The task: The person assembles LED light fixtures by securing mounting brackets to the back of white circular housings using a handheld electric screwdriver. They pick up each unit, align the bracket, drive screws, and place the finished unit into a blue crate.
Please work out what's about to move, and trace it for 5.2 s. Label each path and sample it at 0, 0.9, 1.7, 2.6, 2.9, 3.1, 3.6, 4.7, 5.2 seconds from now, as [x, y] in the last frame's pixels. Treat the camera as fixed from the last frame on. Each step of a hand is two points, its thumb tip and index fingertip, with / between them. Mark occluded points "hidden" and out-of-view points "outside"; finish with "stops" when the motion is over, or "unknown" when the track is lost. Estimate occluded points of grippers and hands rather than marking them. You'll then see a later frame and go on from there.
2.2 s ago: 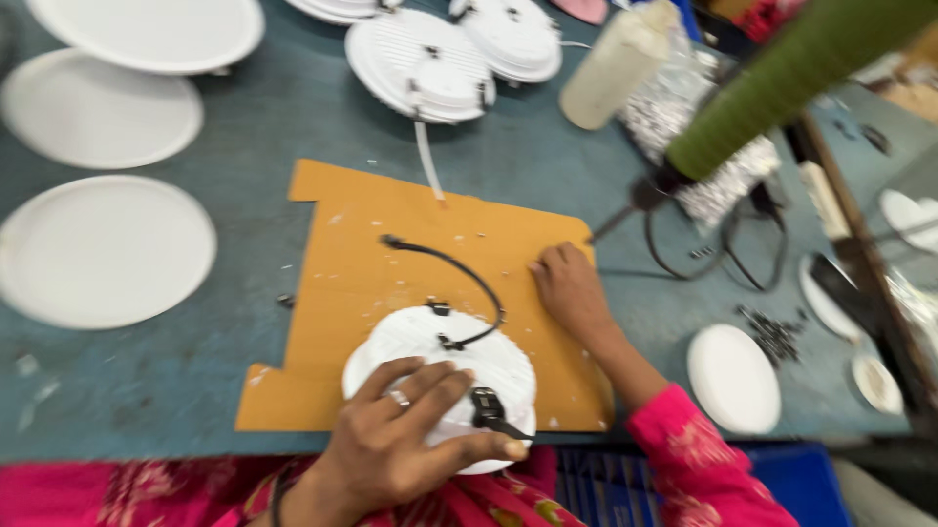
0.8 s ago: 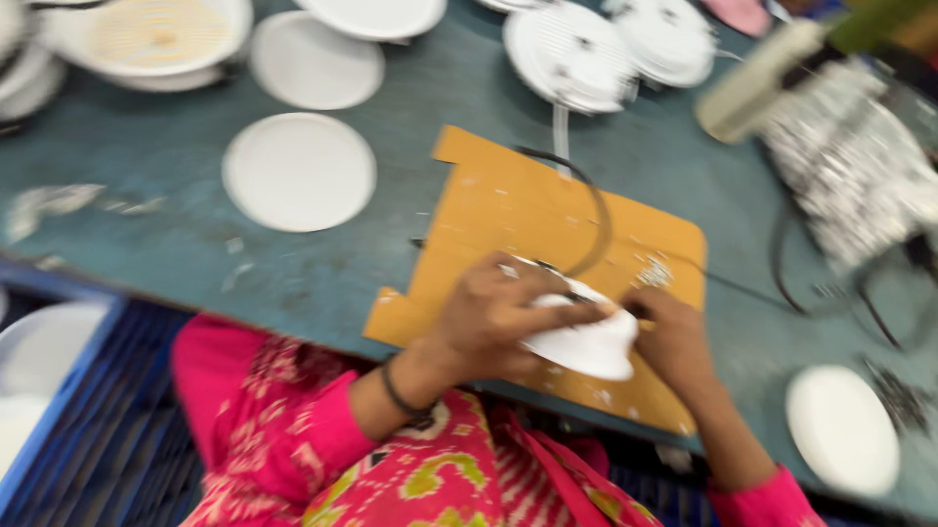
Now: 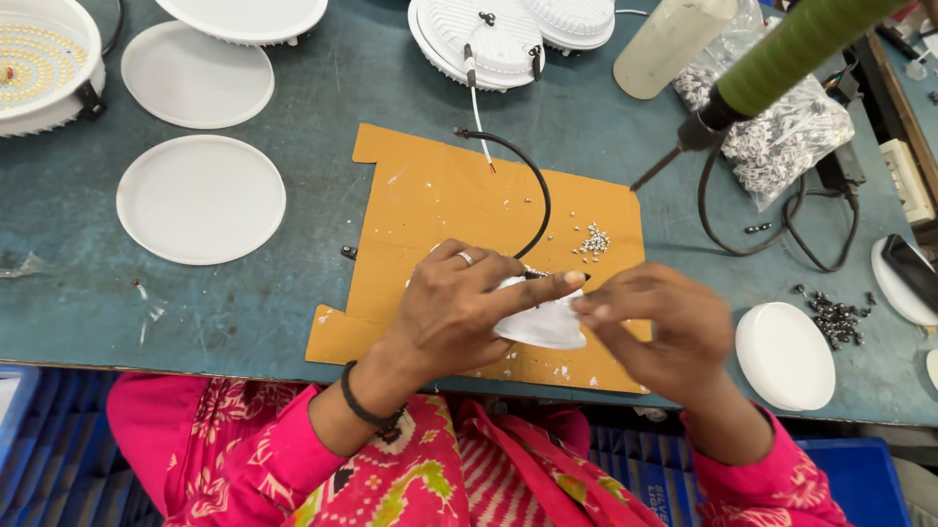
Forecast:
white round light housing with black cable: [533, 310] [532, 276] [531, 274] [529, 295] [530, 296] [532, 296] [531, 296] [504, 273] [354, 243]
green electric screwdriver: [777, 66] [777, 66] hidden [813, 227] [797, 216] [792, 213] [784, 216] [761, 155] [655, 77]
left hand: [522, 310]/[577, 274] [543, 270]/[582, 211] [519, 274]/[568, 217] [506, 287]/[573, 240] [506, 288]/[576, 240] [510, 288]/[576, 240] [514, 291]/[575, 241] [477, 283]/[489, 220] [342, 279]/[303, 220]
right hand: [598, 312]/[611, 307] [569, 263]/[565, 259] unknown

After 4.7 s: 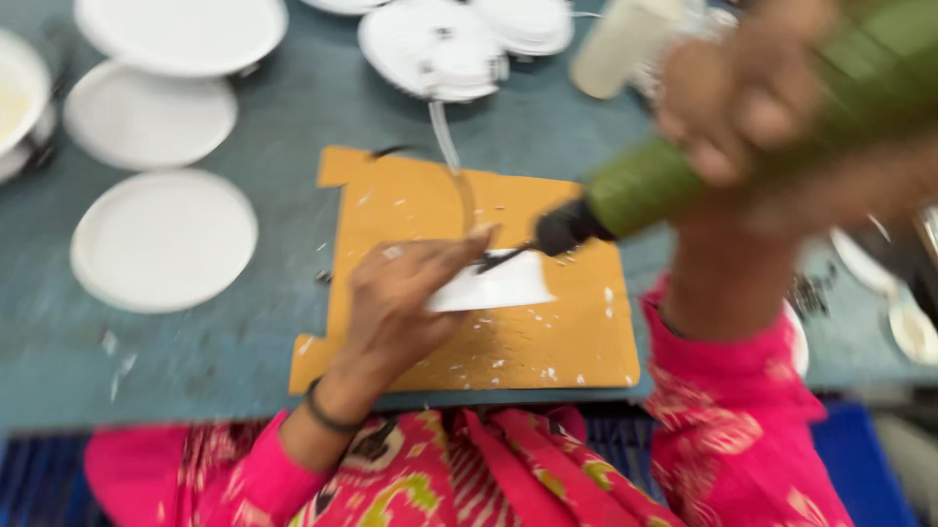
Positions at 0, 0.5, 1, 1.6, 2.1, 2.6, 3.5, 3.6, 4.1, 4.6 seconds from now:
white round light housing with black cable: [484, 283] [330, 267] [407, 344] [483, 356] [483, 355] [481, 357] [409, 332] [404, 330] [436, 361] [513, 339]
green electric screwdriver: [718, 146] [612, 78] stops
left hand: [458, 295]/[463, 232] [320, 306]/[276, 249] [376, 338]/[366, 281] [478, 366]/[470, 277] [448, 383]/[476, 292] [443, 386]/[484, 304] unknown
right hand: [920, 120]/[779, 134] [492, 323]/[560, 241] [444, 366]/[456, 305] [481, 419]/[510, 329] [488, 276]/[466, 270] [580, 227]/[582, 219] [537, 223]/[541, 220] [547, 237]/[548, 232] [537, 346]/[529, 334] [538, 332]/[531, 323]

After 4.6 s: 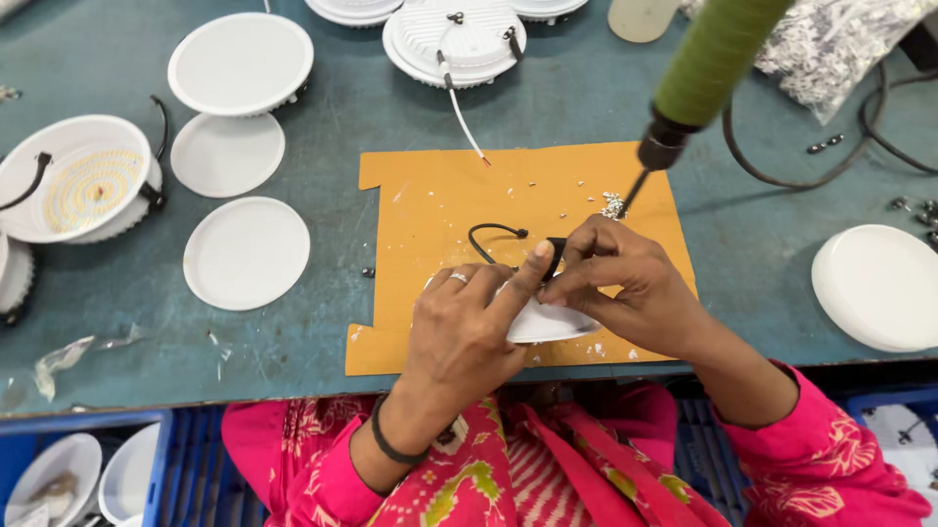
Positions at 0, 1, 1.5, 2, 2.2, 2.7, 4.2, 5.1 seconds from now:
white round light housing with black cable: [528, 310] [505, 282] [506, 279] [505, 276] [507, 276] [514, 285] [508, 294] [510, 337]
green electric screwdriver: [706, 70] [706, 70] [706, 70] outside outside [768, 137] [671, 151] [780, 175]
left hand: [529, 322]/[547, 237] [497, 291]/[495, 202] [489, 287]/[495, 201] [490, 289]/[491, 195] [497, 283]/[497, 195] [512, 282]/[510, 205] [496, 306]/[493, 231] [484, 363]/[503, 347]
right hand: [562, 302]/[549, 293] [526, 272]/[504, 258] [562, 158]/[574, 142] outside outside outside/[937, 59] [822, 25]/[768, 99] outside/[870, 100]

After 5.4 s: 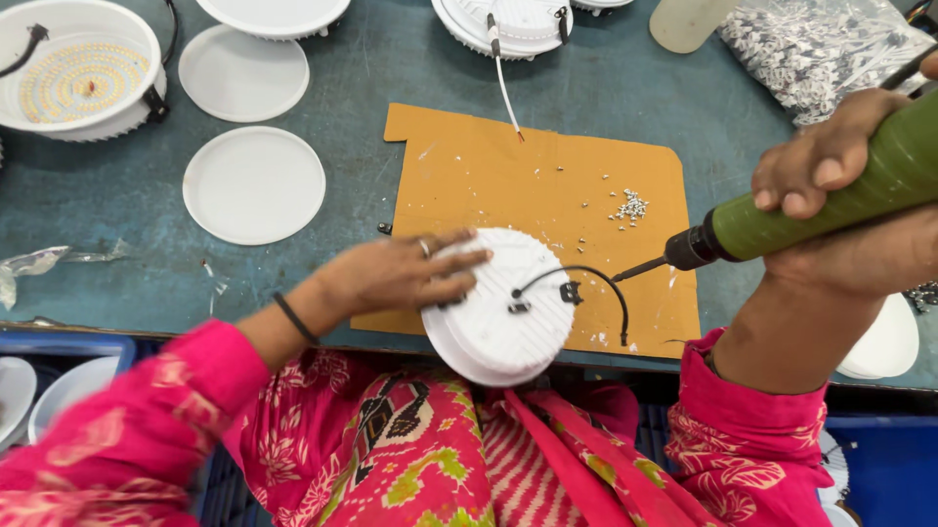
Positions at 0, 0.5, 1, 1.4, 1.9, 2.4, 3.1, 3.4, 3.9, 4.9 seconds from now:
white round light housing with black cable: [498, 305] [496, 280] [501, 280] [499, 280] [501, 280] [503, 279] [498, 283] [497, 288] [487, 280] [491, 291]
green electric screwdriver: [806, 198] [699, 176] [663, 167] [638, 163] [625, 162] [622, 164] [681, 29] stops
small black cable clamp: [519, 307] [519, 307] [506, 281] [505, 282] [505, 282] [506, 280] [479, 280] [475, 291] hidden hidden
left hand: [441, 286]/[464, 271] [517, 310]/[506, 278] [531, 310]/[518, 281] [522, 294]/[516, 282] [524, 292]/[517, 278] [524, 292]/[518, 277] [501, 286]/[491, 277] [501, 292]/[493, 282] [568, 308]/[574, 284] [640, 269]/[633, 246]
right hand: outside/[892, 123] [877, 209]/[715, 152] [849, 184]/[684, 126] [785, 212]/[658, 134] [797, 208]/[656, 132] [768, 220]/[645, 134] [533, 287]/[542, 256] [527, 272]/[529, 257] [530, 289]/[530, 271] [553, 286]/[548, 242]

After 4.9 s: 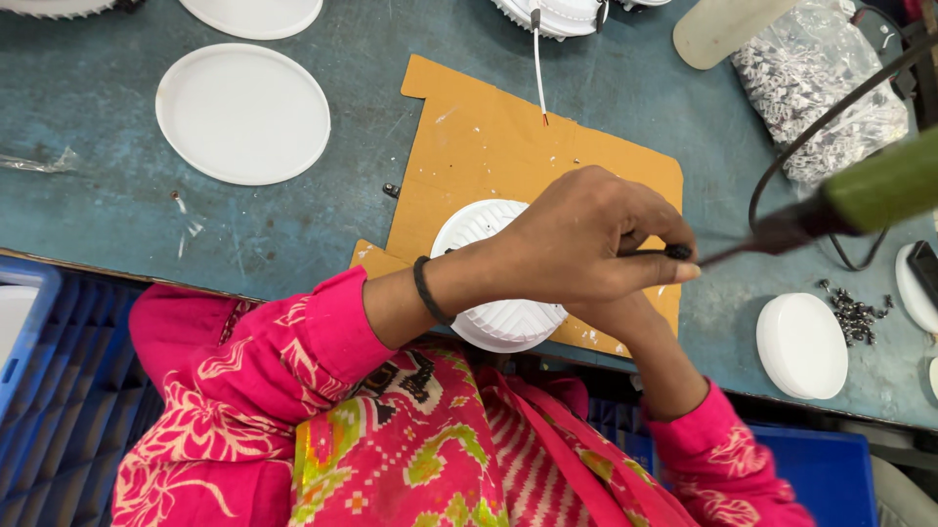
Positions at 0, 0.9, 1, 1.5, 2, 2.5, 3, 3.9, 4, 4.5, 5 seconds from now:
green electric screwdriver: [865, 195] [865, 195] [865, 195] [865, 195] [865, 195] [865, 195] [865, 195] [865, 195] [865, 195] [865, 195] [838, 55]
small black cable clamp: hidden hidden hidden hidden hidden [498, 276] [507, 274] [513, 282] stops
left hand: [682, 279]/[675, 255] [511, 461]/[510, 448] [514, 462]/[520, 446] [549, 475]/[550, 453] [438, 304]/[462, 300] [500, 289]/[509, 259] [498, 287]/[504, 265] [501, 288]/[505, 281] stops
right hand: [552, 278]/[554, 233] [543, 281]/[530, 264] [536, 292]/[530, 271] [525, 280]/[525, 272] [512, 290]/[517, 279] [502, 294]/[511, 269] [497, 301]/[508, 270] [498, 298]/[516, 248] [500, 298]/[519, 247] [700, 242]/[720, 228] outside

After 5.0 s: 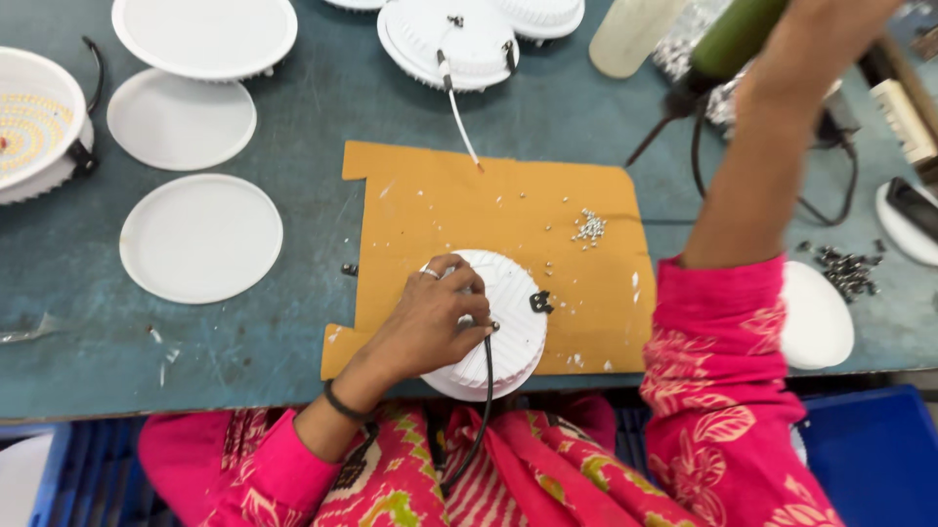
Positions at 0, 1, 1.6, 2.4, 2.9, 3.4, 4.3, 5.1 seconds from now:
green electric screwdriver: [725, 51] [664, 250] [639, 261] [659, 256] [664, 260] [658, 240] [649, 224] [676, 247]
right hand: outside [874, 283]/[706, 240] [864, 320]/[663, 229] [855, 315]/[692, 186] [862, 313]/[707, 185] [870, 283]/[668, 206] [836, 250]/[657, 174] [871, 263]/[704, 218]

